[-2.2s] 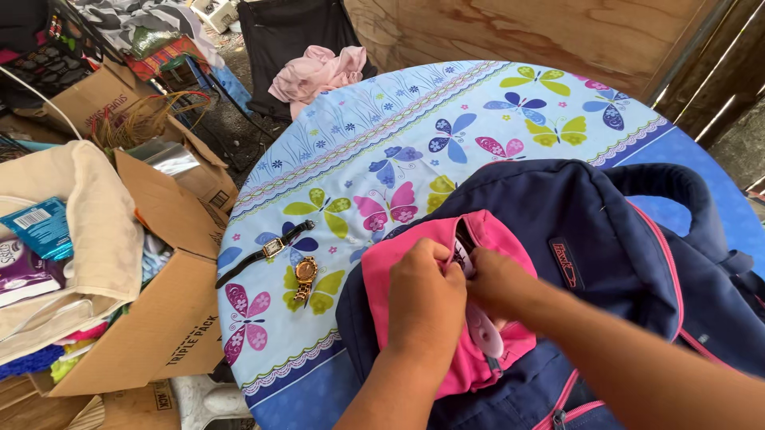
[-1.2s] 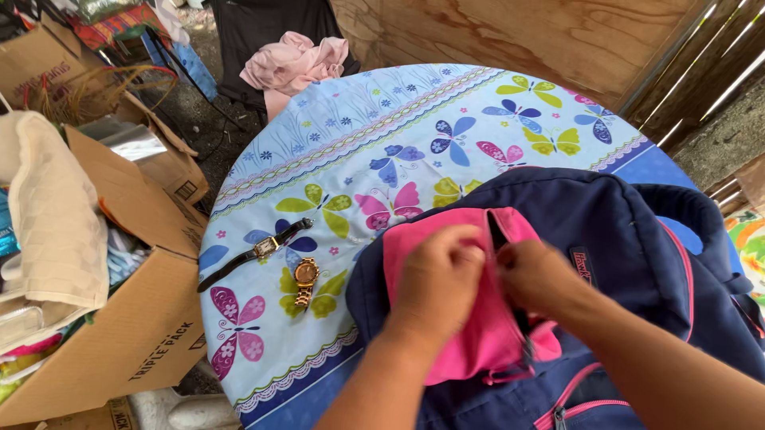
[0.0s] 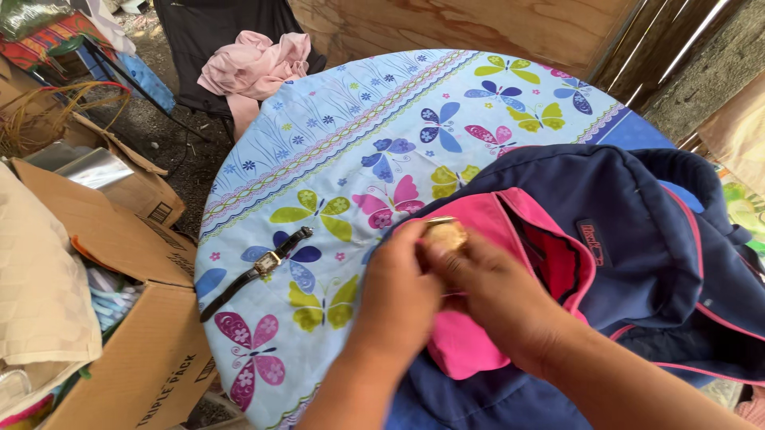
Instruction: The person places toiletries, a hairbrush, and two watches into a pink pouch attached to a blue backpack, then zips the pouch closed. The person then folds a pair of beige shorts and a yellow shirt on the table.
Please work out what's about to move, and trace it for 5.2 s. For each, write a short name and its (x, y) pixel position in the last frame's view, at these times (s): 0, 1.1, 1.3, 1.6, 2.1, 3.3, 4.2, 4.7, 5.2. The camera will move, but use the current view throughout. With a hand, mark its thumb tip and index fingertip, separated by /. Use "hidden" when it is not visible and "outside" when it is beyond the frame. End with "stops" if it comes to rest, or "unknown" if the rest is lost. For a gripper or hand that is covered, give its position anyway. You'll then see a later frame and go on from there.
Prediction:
gold metal watch: (443, 235) (520, 299) (518, 298) (524, 301) stops
black strap watch: (267, 263) (267, 263) (267, 263) (267, 263) (270, 274) (568, 244) (558, 276) (546, 240) (518, 241)
navy backpack with pink pouch: (580, 275) (584, 282) (579, 274) (571, 271) (571, 271) (592, 291) (592, 293) (586, 293) (583, 290)
left hand: (456, 258)/(445, 229) (535, 347)/(553, 340) (533, 335)/(543, 325) (332, 250)/(337, 237) (275, 303)/(252, 293) (553, 279)/(560, 256) (543, 291)/(531, 270) (508, 284)/(501, 268) (499, 222)/(512, 235)
right hand: (440, 244)/(418, 242) (528, 301)/(527, 293) (523, 300)/(537, 293) (528, 252)/(535, 260) (399, 254)/(392, 269) (590, 237)/(555, 234) (558, 230)/(526, 240) (549, 226)/(538, 204) (533, 261)/(522, 244)

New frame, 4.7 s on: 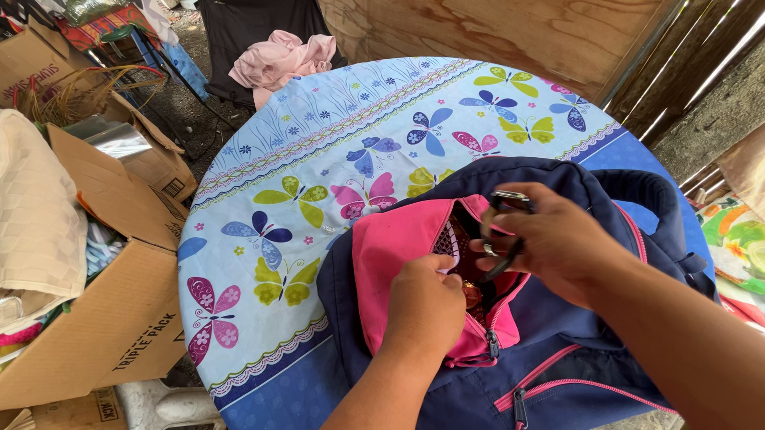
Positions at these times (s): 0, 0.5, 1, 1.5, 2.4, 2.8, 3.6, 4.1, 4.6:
black strap watch: (500, 233) (469, 231) (473, 257) (460, 262) (462, 272) (471, 263) stops
navy backpack with pink pouch: (526, 287) (524, 284) (534, 269) (534, 269) (532, 268) (531, 271) (533, 277) (547, 299) (554, 315)
left hand: (453, 271)/(453, 256) (455, 211)/(468, 226) (473, 235)/(472, 235) (469, 225)/(456, 221) (451, 216)/(449, 190) (466, 280)/(455, 274) (472, 348)/(474, 345) (485, 315)/(496, 308) (445, 365)/(445, 362)
right hand: (500, 218)/(497, 197) (470, 247)/(470, 232) (484, 301)/(490, 288) (473, 306)/(469, 285) (481, 313)/(490, 285) (489, 313)/(497, 313) (480, 316)/(492, 299) (509, 304)/(485, 291) (515, 388)/(487, 360)

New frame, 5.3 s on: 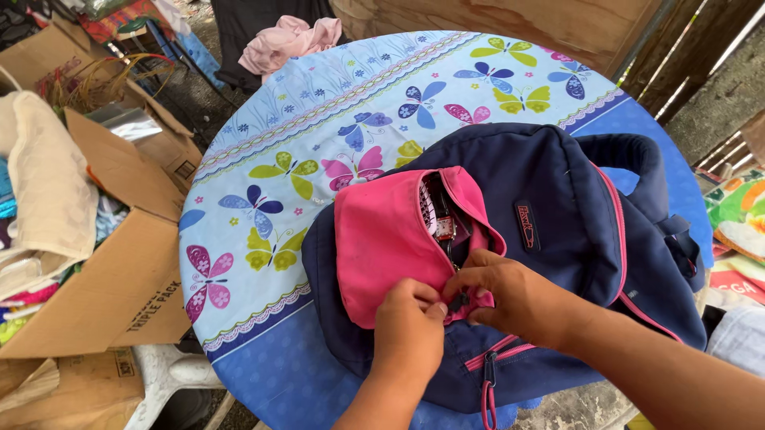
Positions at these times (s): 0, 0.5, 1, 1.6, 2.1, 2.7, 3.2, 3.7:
navy backpack with pink pouch: (508, 257) (497, 244) (494, 244) (488, 256) (489, 255) (492, 253) (341, 151) (327, 86)
left hand: (443, 300)/(434, 296) (446, 295)/(430, 280) (459, 298)/(435, 300) (457, 306)/(447, 317) (463, 311)/(443, 317) (375, 285)/(363, 288) (286, 173)/(289, 178) (269, 97)/(265, 94)
right hand: (474, 326)/(449, 300) (460, 294)/(461, 285) (455, 298)/(445, 290) (442, 178)/(441, 172) (452, 152)/(451, 150) (510, 197)/(508, 185) (397, 107)/(397, 111) (400, 28)/(423, 26)

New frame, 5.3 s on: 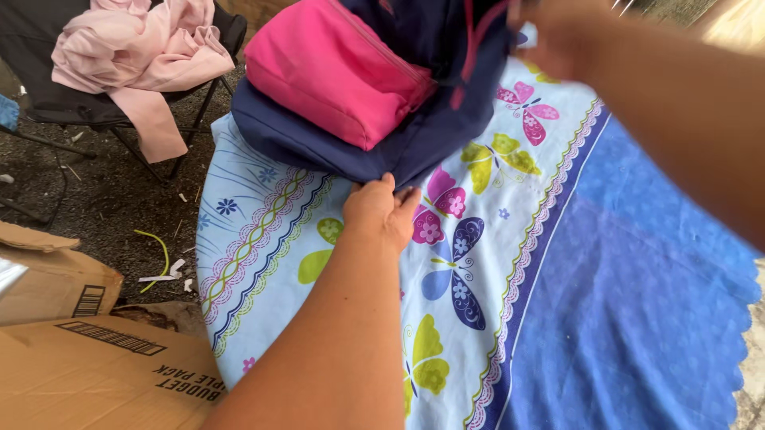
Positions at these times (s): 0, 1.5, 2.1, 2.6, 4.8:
navy backpack with pink pouch: (388, 78) (434, 66) stops
blue butterfly tablecloth: (502, 251) (565, 258) (552, 258) (596, 295) (544, 254)
left hand: (383, 177)/(373, 173) outside/(762, 325) outside (686, 370)/(674, 367) outside
right hand: (531, 79)/(529, 60) outside outside (740, 126)/(741, 113) unknown

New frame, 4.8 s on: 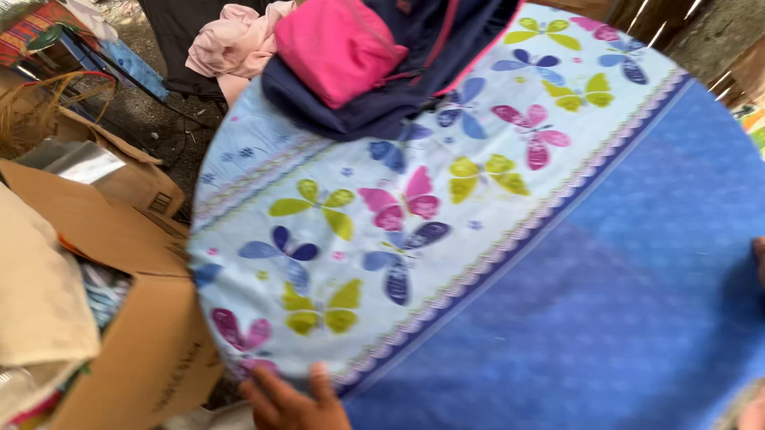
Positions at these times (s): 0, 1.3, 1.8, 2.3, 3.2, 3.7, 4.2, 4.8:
blue butterfly tablecloth: (478, 245) (559, 286) stops
beige shorts: hidden hidden outside outside (576, 222) (439, 187) (441, 201) (439, 190)
left hand: (329, 359)/(260, 359) (567, 359)/(498, 295) outside/(762, 204) outside (514, 161)/(491, 151) (438, 77)/(445, 75) (294, 126)/(301, 127) (263, 162)/(253, 150)

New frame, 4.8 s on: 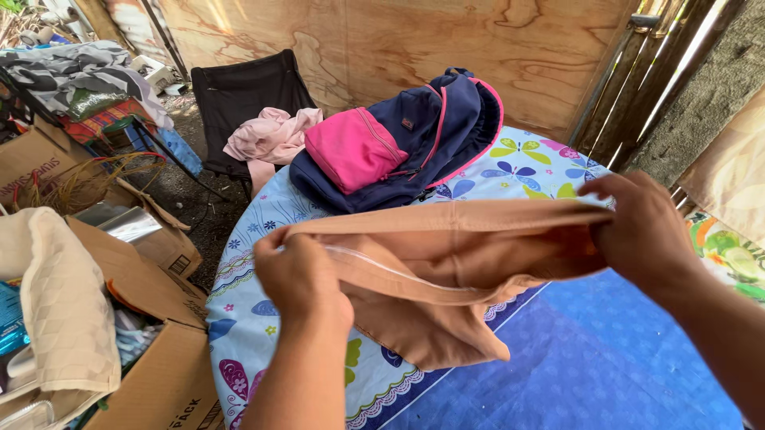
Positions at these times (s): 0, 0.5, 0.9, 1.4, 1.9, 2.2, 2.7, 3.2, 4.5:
beige shorts: (436, 269) (443, 210) (466, 261) (473, 329) (468, 337) (481, 321) (425, 321) (415, 317) (413, 335)
left hand: (302, 233)/(295, 223) (278, 132)/(284, 121) (339, 321)/(345, 312) outside/(359, 409) (606, 395)/(581, 366) (596, 395)/(585, 399) (429, 409)/(417, 393) (366, 411)/(360, 409) outside/(390, 423)
right hand: (606, 229)/(594, 194) (647, 144)/(627, 116) (657, 296)/(630, 273) (623, 393)/(614, 374) (620, 334)/(594, 340) (582, 261)/(583, 269) (407, 240)/(393, 230) (447, 278)/(440, 248) outside/(451, 405)

